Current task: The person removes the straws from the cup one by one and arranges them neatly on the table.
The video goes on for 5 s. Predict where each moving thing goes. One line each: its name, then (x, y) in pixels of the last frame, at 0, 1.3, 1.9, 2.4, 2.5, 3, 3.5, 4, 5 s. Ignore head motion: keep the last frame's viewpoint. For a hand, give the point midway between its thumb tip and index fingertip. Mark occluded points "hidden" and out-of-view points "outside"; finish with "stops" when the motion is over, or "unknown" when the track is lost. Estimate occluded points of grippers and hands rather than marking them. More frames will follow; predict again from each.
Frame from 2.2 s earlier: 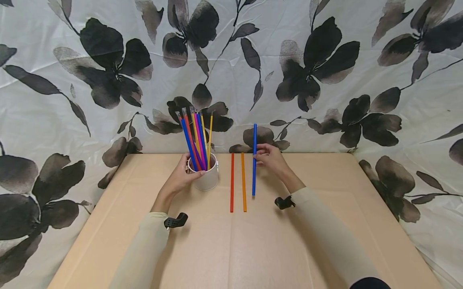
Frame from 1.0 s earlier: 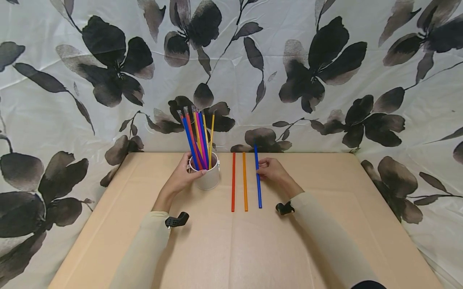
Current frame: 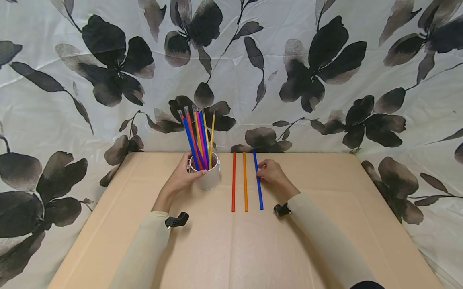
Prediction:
blue straw: (191, 144) (191, 144) (191, 144) (191, 144) (191, 144) (191, 144) (187, 145) (186, 147) (202, 135)
right hand: (257, 171) (242, 153) (220, 149) (206, 150) (204, 151) (193, 155) (189, 156) (188, 157) (200, 142)

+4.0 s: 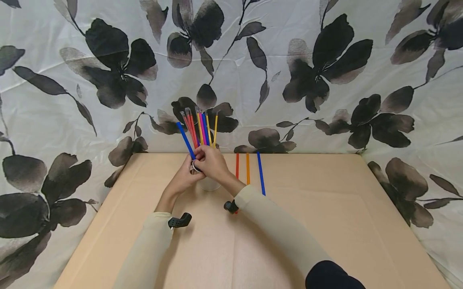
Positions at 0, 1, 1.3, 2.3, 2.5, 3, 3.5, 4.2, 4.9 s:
blue straw: (190, 148) (205, 135) (209, 134) (222, 126) (225, 126) (234, 129) (244, 134) (257, 141) (269, 149)
right hand: (192, 157) (204, 143) (207, 138) (220, 127) (223, 127) (232, 130) (242, 133) (256, 138) (268, 146)

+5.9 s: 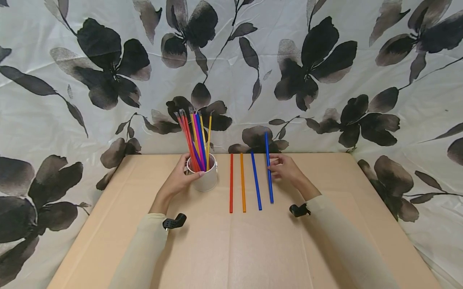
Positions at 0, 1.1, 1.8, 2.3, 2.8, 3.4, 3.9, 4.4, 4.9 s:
blue straw: (269, 168) (276, 173) (274, 179) (275, 180) (272, 179) (276, 174) (261, 189) stops
right hand: (268, 163) (267, 167) (268, 168) (268, 168) (267, 169) (267, 166) (268, 165) (259, 164) (245, 162)

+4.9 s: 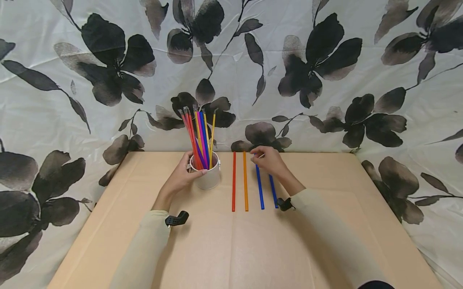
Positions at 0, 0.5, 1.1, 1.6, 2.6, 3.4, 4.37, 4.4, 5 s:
purple straw: (199, 146) (199, 146) (199, 146) (199, 146) (193, 149) (193, 141) (213, 130) (214, 129) (220, 123)
right hand: (250, 157) (234, 150) (218, 147) (206, 147) (190, 151) (193, 149) (212, 128) (213, 128) (215, 120)

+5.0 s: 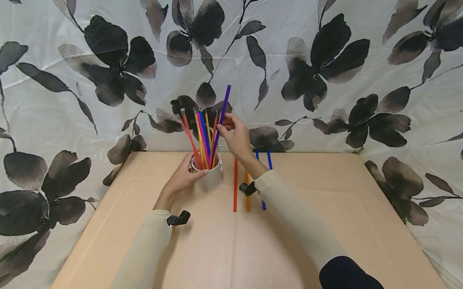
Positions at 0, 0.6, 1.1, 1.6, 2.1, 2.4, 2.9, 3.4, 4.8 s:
purple straw: (221, 122) (232, 117) (242, 120) (251, 130) (262, 138) (268, 143) (273, 154) (277, 165) (280, 182)
right hand: (218, 120) (228, 115) (241, 115) (250, 125) (259, 132) (266, 137) (273, 146) (280, 154) (286, 172)

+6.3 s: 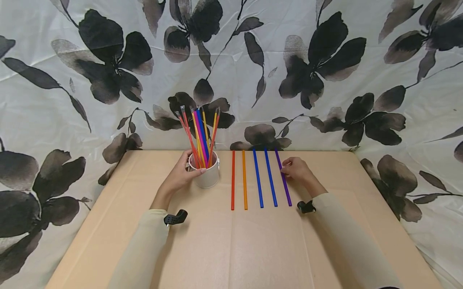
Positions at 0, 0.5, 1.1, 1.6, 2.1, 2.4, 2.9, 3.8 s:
right hand: (282, 168) (281, 165) (276, 162) (265, 157) (248, 152) (238, 151) (218, 149) (201, 140)

